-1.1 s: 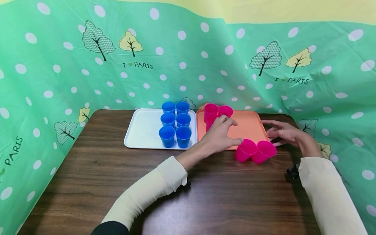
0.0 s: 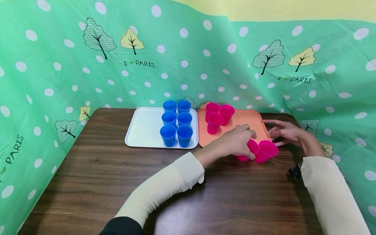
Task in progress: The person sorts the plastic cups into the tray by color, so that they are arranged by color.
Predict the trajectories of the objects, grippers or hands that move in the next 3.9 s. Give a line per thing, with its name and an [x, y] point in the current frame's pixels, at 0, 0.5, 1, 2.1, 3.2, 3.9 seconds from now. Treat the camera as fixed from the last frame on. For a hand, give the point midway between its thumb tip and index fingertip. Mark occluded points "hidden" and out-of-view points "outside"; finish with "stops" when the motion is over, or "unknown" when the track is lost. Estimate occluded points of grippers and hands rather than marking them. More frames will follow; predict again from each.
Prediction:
pink plastic cup: [248, 150] [246, 152] [245, 148] hidden hidden [232, 125]
left hand: [262, 150] [262, 151] [262, 147] [249, 132] [258, 131] [275, 143]

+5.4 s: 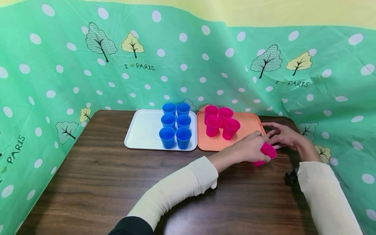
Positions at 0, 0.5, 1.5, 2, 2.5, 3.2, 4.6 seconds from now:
pink plastic cup: [266, 154] [265, 154] [253, 152] [245, 144] [240, 142] [228, 138] [226, 137]
left hand: [278, 151] [278, 153] [265, 152] [256, 143] [250, 140] [237, 137] [234, 135]

